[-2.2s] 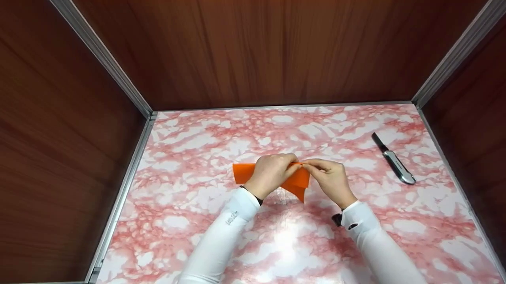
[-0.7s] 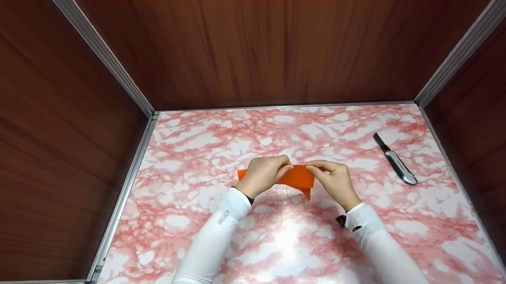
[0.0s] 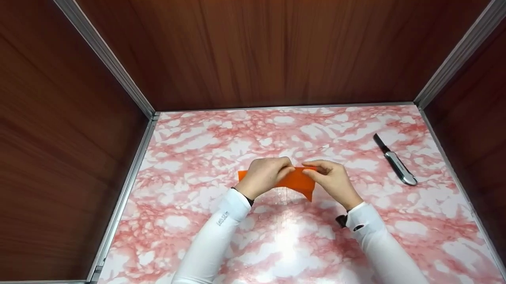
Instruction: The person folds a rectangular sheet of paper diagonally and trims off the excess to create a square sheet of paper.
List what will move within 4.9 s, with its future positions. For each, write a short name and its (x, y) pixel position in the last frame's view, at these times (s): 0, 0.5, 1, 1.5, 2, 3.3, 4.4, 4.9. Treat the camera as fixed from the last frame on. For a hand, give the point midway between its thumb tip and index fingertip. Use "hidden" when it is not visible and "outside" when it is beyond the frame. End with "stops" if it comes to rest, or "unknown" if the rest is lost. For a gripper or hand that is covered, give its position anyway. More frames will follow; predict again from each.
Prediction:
left hand: (296, 169) (294, 170) (292, 172) (288, 171) (285, 171) (281, 168) (281, 166) (278, 166)
right hand: (307, 166) (308, 169) (308, 169) (309, 168) (312, 167) (317, 166) (316, 166) (320, 165)

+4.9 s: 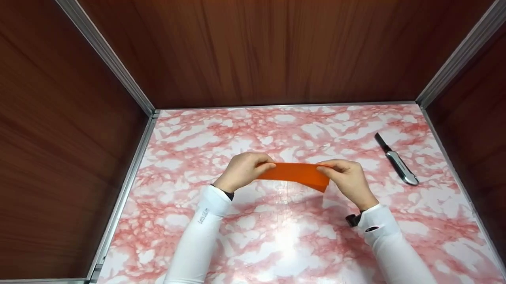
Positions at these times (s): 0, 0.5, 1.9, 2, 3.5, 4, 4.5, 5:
orange sheet of paper: (293, 172) (295, 172) (300, 169) (300, 169) (257, 171) (254, 169) (245, 175) (292, 178)
left hand: (279, 165) (276, 162) (267, 158) (267, 158) (312, 160) (307, 165) (300, 166) (296, 166)
right hand: (322, 164) (326, 163) (332, 162) (332, 163) (307, 164) (303, 168) (302, 168) (307, 165)

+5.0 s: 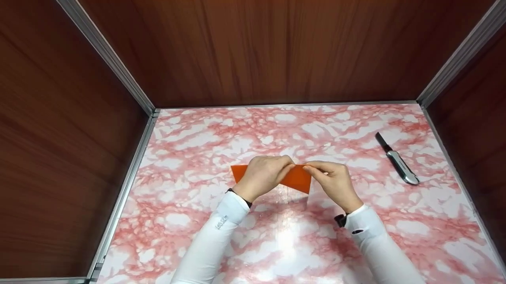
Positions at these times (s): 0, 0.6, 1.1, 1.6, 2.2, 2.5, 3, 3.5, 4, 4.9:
orange sheet of paper: (293, 177) (294, 176) (292, 172) (289, 170) (291, 171) (292, 171) (295, 169) (299, 167) (300, 171) (300, 195)
left hand: (296, 165) (294, 165) (292, 163) (287, 161) (284, 160) (282, 160) (274, 159) (265, 156) (262, 154) (264, 173)
right hand: (307, 165) (309, 166) (311, 163) (315, 161) (319, 160) (322, 160) (329, 159) (334, 158) (330, 158) (321, 177)

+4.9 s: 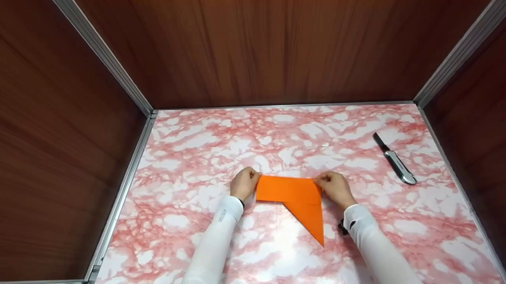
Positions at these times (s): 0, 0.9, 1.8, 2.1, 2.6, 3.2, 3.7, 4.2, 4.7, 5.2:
orange sheet of paper: (299, 196) (301, 199) (291, 189) (293, 186) stops
black and silver utility knife: (395, 161) (395, 161) (395, 161) (395, 161) (395, 161) (395, 161) (392, 158) (381, 159) (351, 169) (343, 177)
left hand: (262, 173) (295, 188) (309, 208) (300, 201) (293, 194) (293, 195) unknown
right hand: (319, 177) (320, 179) (312, 193) (312, 196) (306, 204) (348, 172) (394, 162) (385, 165) (357, 177) (349, 185)

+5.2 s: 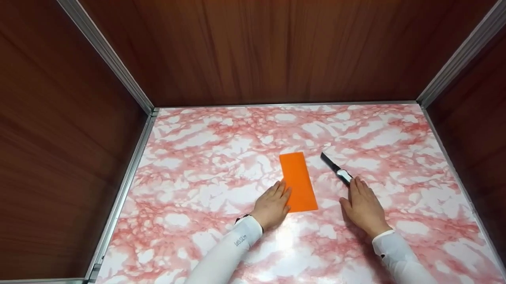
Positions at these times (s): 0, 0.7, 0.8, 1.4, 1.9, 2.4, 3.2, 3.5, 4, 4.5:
orange sheet of paper: (297, 186) (297, 186) (298, 185) (290, 180) (289, 179) (284, 177) stops
black and silver utility knife: (345, 177) (346, 178) (346, 178) (335, 183) (327, 193) (328, 194) (330, 194) (333, 195) (334, 204) (328, 200)
right hand: (351, 186) (351, 178) (351, 178) (339, 180) (329, 192) (330, 193) (332, 194) (335, 194) (336, 202) (332, 197)

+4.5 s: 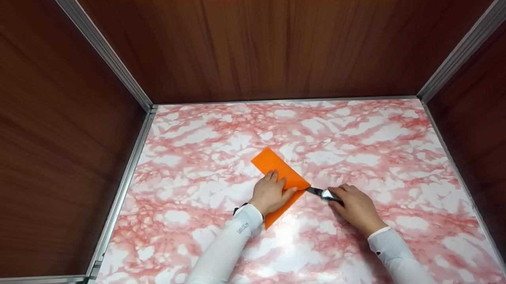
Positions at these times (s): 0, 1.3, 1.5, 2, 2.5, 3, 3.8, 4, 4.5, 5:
black and silver utility knife: (328, 196) (327, 194) (328, 194) (329, 193) (337, 191) (338, 191) (344, 194) (342, 197) (323, 190) (323, 191)
right hand: (331, 193) (333, 191) (333, 191) (335, 191) (342, 190) (344, 189) (348, 192) (345, 194) (327, 189) (328, 189)

